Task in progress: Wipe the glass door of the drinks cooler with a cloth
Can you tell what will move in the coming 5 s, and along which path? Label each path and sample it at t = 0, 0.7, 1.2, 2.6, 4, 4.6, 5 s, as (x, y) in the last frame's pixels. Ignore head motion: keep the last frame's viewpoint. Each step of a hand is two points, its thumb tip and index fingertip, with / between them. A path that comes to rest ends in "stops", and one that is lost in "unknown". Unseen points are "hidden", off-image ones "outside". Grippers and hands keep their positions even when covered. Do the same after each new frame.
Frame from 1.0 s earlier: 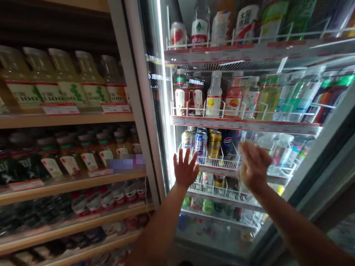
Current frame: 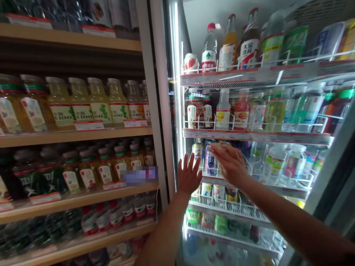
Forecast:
small pale cleaning cloth: (217, 148) (212, 150) (208, 160) (233, 148) (192, 140) (229, 162) (239, 161)
left hand: (200, 169)/(199, 158) (202, 172)/(200, 159) (220, 175)/(219, 167) (228, 158)/(241, 148) (200, 159)/(201, 145) (221, 170)/(235, 162) (231, 169)/(245, 161)
right hand: (218, 158)/(209, 147) (214, 163)/(212, 147) (252, 176)/(260, 161) unknown

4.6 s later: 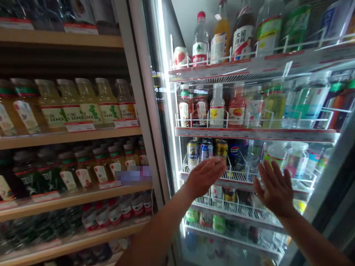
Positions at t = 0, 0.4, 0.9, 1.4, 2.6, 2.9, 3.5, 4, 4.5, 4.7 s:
small pale cleaning cloth: (220, 163) (230, 162) (226, 148) (300, 141) (241, 139) (237, 133) (196, 152) (207, 130) (227, 148) (275, 135)
left hand: (212, 171)/(226, 163) (223, 170)/(237, 163) (227, 168)/(237, 155) (215, 180)/(220, 165) (197, 169)/(195, 157) (197, 169)/(195, 157) (198, 171)/(194, 158) (198, 171)/(195, 158) (196, 169)/(193, 157) (196, 168)/(194, 156)
right hand: (253, 178)/(260, 166) (255, 178)/(260, 167) (260, 181)/(264, 168) (285, 157)/(302, 140) (241, 153)/(242, 141) (236, 152)/(235, 142) (205, 162)/(192, 152) (209, 149)/(201, 136) (234, 158)/(228, 145) (268, 153)/(273, 139)

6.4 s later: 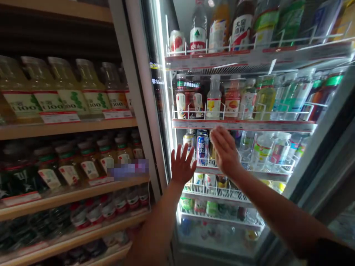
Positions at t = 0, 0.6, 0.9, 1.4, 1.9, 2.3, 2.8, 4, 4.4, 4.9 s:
small pale cleaning cloth: (214, 138) (204, 165) (200, 164) (200, 164) (208, 140) (213, 132) (216, 121) (269, 132) (279, 140) (227, 154)
left hand: (195, 160)/(193, 149) (189, 169)/(184, 158) (189, 169)/(184, 158) (188, 169)/(184, 158) (187, 165)/(184, 154) (189, 151)/(186, 138) (188, 151)/(186, 138) (189, 149)/(187, 136) (194, 147)/(195, 134) (195, 148)/(195, 135)
right hand: (216, 150)/(213, 138) (210, 173)/(200, 165) (206, 173)/(198, 165) (205, 171)/(195, 164) (209, 157)/(202, 146) (215, 147)/(209, 135) (215, 141)/(211, 127) (262, 147)/(267, 134) (273, 151)/(279, 139) (239, 158)/(233, 148)

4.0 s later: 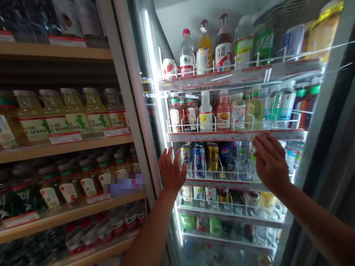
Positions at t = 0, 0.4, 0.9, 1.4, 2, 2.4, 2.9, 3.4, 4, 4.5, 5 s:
small pale cleaning cloth: (257, 143) (269, 151) (220, 166) (203, 154) (208, 157) (229, 156) (262, 170) (243, 177) (210, 173) (186, 188) (177, 180)
left hand: (184, 162)/(179, 150) (188, 160)/(187, 148) (189, 161)/(187, 148) (190, 162)/(188, 149) (189, 161)/(187, 148) (189, 161)/(187, 148) (191, 161)/(187, 147) (231, 186)/(230, 170) (215, 182)/(218, 171) (184, 182)/(185, 169) (175, 178)/(176, 165)
right hand: (254, 158)/(253, 146) (266, 161)/(267, 150) (232, 170)/(223, 160) (211, 166)/(199, 157) (215, 165)/(205, 155) (238, 168)/(229, 157) (274, 178)/(264, 170) (250, 194)/(245, 182) (251, 187)/(256, 173) (252, 189)/(258, 175) (253, 190)/(257, 175)

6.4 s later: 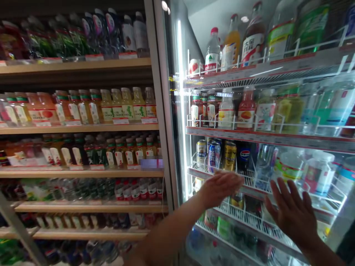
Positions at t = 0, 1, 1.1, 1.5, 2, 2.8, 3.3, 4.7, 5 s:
small pale cleaning cloth: (236, 181) (257, 168) (246, 153) (249, 148) (301, 191) (292, 174) (266, 201) (221, 160) (217, 187)
left hand: (224, 181)/(240, 178) (253, 180)/(270, 173) (249, 171)/(259, 159) (250, 167)/(262, 152) (281, 184)/(313, 185) (287, 191)/(284, 171) (203, 172)/(201, 159) (200, 173)/(199, 161) (199, 172)/(198, 161)
right hand: (266, 197)/(273, 183) (280, 219)/(285, 206) (281, 219)/(286, 206) (282, 219)/(286, 206) (284, 220)/(287, 207) (290, 211)/(298, 186) (279, 208)/(268, 192) (223, 178)/(214, 163) (224, 197)/(210, 183)

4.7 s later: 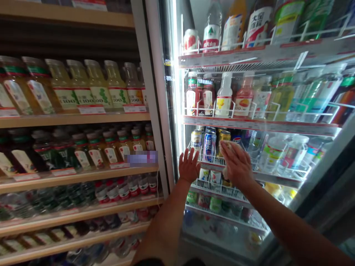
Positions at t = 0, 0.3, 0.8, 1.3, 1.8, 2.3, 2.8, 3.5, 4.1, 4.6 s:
small pale cleaning cloth: (225, 149) (219, 175) (259, 163) (271, 190) (286, 205) (299, 152) (268, 125) (227, 126) (210, 146) (210, 143)
left hand: (200, 163)/(198, 152) (199, 163)/(198, 151) (200, 162)/(198, 152) (200, 162)/(198, 152) (199, 161)/(198, 151) (199, 161)/(198, 151) (199, 162)/(198, 152) (199, 163)/(198, 152) (196, 144)/(194, 131) (196, 144)/(194, 132)
right hand: (226, 166)/(220, 153) (226, 182)/(214, 172) (257, 180)/(253, 167) (274, 192)/(275, 179) (290, 193)/(301, 181) (290, 165)/(296, 148) (260, 146)/(263, 130) (229, 142)/(221, 126) (221, 152)/(209, 140) (217, 155)/(206, 143)

